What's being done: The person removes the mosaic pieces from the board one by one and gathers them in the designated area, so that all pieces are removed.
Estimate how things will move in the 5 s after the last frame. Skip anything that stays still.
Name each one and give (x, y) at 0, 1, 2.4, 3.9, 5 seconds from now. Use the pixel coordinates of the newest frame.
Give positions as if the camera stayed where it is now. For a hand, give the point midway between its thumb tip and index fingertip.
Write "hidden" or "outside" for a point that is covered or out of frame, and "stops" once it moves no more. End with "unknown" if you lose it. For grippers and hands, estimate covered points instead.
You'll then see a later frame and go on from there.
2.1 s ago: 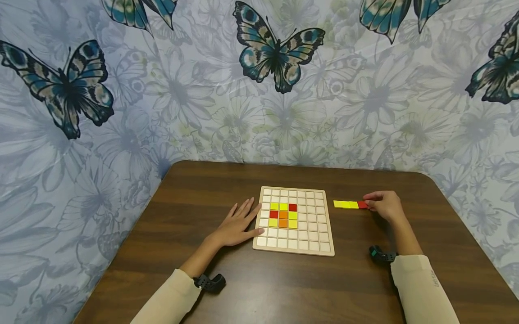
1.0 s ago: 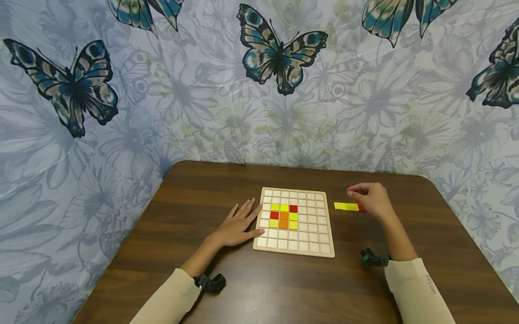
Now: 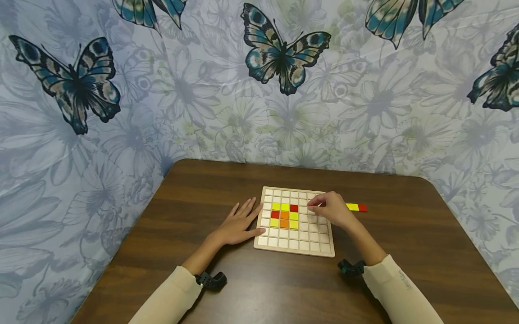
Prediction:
red square mosaic tile: (294, 208) (294, 208) (294, 208) (308, 205) (332, 193)
right hand: (302, 208) (290, 209) (289, 206) (305, 203) (328, 190)

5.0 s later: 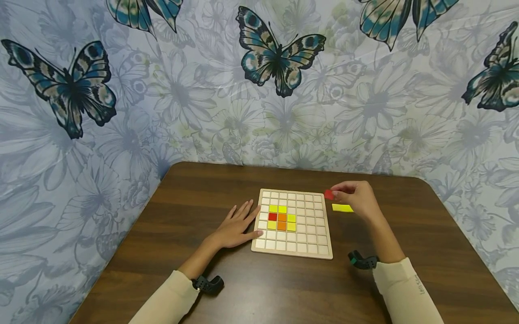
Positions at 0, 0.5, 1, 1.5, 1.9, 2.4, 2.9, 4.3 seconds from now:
red square mosaic tile: (329, 194) (338, 193) (349, 193) (356, 196) (360, 199) (365, 203) (368, 207) (367, 209)
right hand: (325, 191) (335, 189) (345, 188) (352, 191) (357, 194) (361, 199) (363, 203) (364, 203)

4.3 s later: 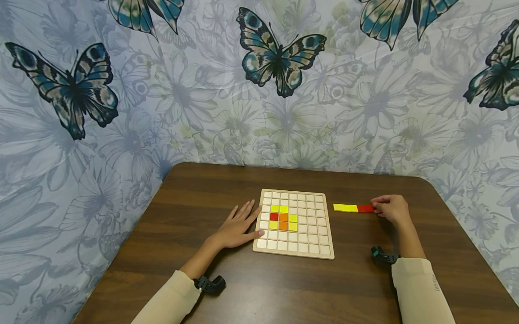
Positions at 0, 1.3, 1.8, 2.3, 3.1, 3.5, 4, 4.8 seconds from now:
yellow square mosaic tile: (293, 218) (293, 218) (293, 218) (293, 218) (291, 218) (292, 219) (300, 222) (322, 216)
right hand: (366, 203) (315, 201) (296, 214) (288, 219) (288, 217) (288, 217) (296, 219) (319, 212)

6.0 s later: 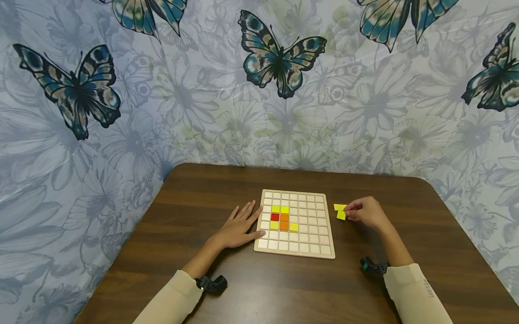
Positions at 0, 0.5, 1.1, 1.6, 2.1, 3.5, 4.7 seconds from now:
right hand: (339, 213) (339, 213) (338, 213) (330, 207) (311, 214) (289, 226) (294, 221)

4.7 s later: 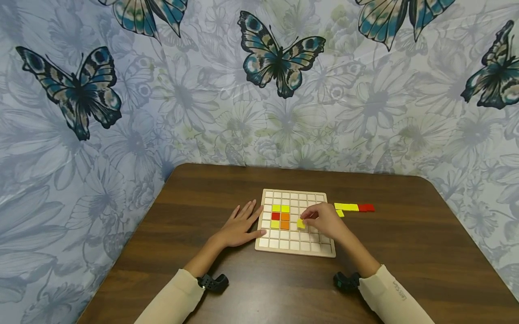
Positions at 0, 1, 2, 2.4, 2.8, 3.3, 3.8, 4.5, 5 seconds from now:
yellow square mosaic tile: (301, 224) (323, 208) (337, 204) (342, 205) (345, 208) (348, 211) stops
right hand: (295, 221) (318, 205) (333, 200) (337, 201) (340, 203) (344, 206) (343, 207) (343, 208) (340, 203)

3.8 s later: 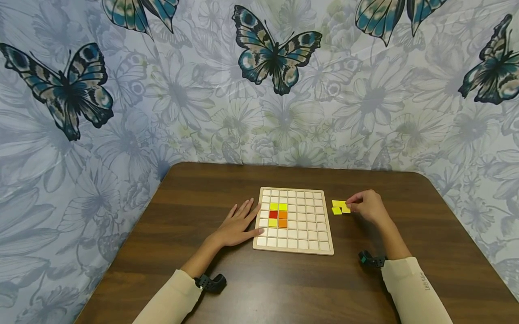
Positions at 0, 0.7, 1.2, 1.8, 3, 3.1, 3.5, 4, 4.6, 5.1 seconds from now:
right hand: (341, 205) (341, 206) (338, 201) (318, 205) (285, 209) (282, 209) (278, 207) stops

